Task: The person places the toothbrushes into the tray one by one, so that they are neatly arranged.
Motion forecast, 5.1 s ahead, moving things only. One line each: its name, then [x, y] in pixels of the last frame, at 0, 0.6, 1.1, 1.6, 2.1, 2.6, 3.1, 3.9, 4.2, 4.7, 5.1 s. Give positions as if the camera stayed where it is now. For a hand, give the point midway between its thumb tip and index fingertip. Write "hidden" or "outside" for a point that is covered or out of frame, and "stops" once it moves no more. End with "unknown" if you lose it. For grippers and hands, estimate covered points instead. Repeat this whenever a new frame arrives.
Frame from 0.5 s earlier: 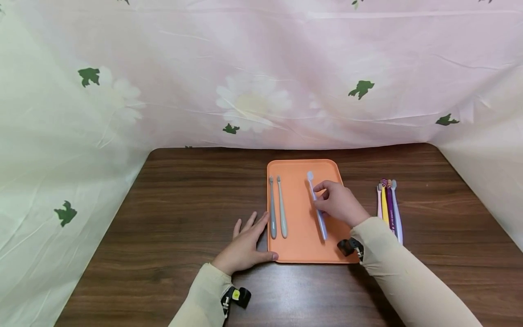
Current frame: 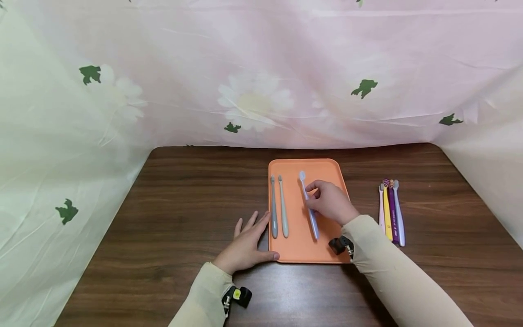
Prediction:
pale lavender toothbrush: [310, 206] [300, 207] [295, 206] stops
right hand: [311, 199] [301, 200] [296, 201] [296, 202] [306, 204] [319, 204] [328, 206] [350, 207] [356, 206] [367, 202] [377, 199]

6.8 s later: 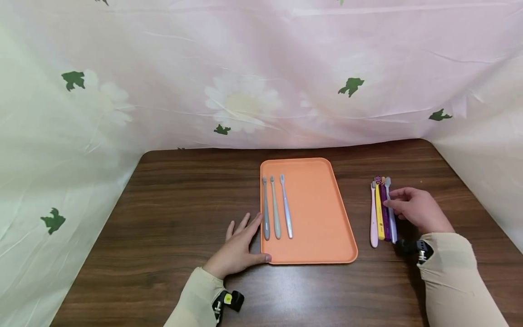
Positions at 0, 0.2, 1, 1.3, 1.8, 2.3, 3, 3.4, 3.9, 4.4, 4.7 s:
pale blue toothbrush: [391, 211] [391, 211] [394, 211] [395, 210] [396, 207] [394, 205] [371, 200] [356, 195] [332, 197] [313, 201] [308, 202]
right hand: [394, 199] [395, 202] [398, 204] [399, 204] [401, 202] [398, 199] [375, 194] [359, 189] [335, 190] [316, 194] [310, 195]

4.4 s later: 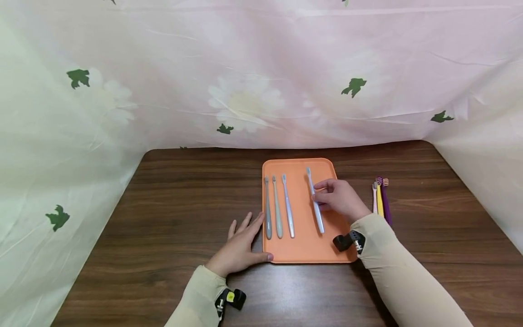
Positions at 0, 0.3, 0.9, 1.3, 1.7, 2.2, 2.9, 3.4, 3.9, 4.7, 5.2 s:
pale blue toothbrush: [315, 201] [310, 202] [305, 204] stops
dark purple toothbrush: [387, 207] [387, 207] [387, 207] [387, 207] [387, 207] [387, 207] [387, 207] [387, 207] [387, 207] [387, 207] [418, 210]
right hand: [318, 194] [312, 195] [306, 198] [305, 199] [306, 200] [316, 200] [343, 204] [366, 197] [378, 197] [385, 197] [389, 200]

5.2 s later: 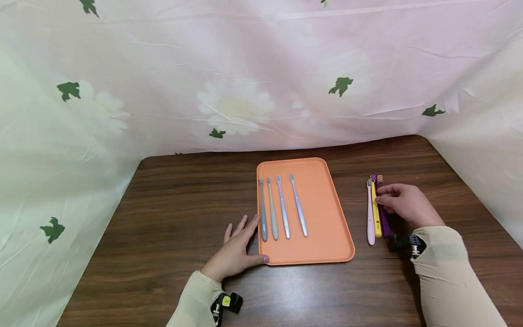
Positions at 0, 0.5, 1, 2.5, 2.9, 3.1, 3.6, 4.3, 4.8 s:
dark purple toothbrush: [383, 208] [382, 207] [382, 206] [379, 204] [371, 203] [365, 203] [350, 202] [329, 199] [318, 200]
right hand: [383, 197] [385, 199] [386, 200] [382, 198] [374, 197] [369, 197] [353, 195] [333, 192] [321, 194]

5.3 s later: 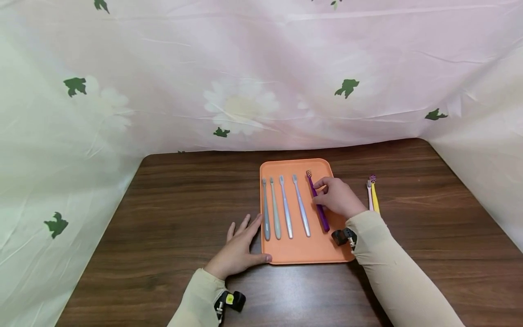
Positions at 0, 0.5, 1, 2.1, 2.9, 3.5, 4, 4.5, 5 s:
right hand: [318, 196] [316, 198] [314, 200] [331, 197] [355, 198] [370, 198] [379, 204] [382, 208] [385, 211]

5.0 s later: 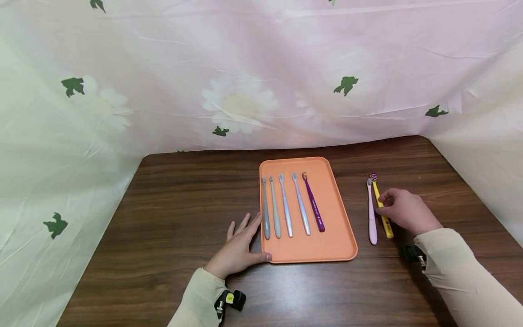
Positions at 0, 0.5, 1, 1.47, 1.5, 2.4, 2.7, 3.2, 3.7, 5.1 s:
yellow toothbrush: [382, 206] [382, 207] [382, 202] [371, 201] [369, 201] [342, 199] [335, 200] [328, 200] [324, 200] [323, 200]
right hand: [385, 209] [385, 208] [384, 203] [373, 202] [372, 202] [345, 200] [338, 202] [332, 202] [326, 204] [346, 202]

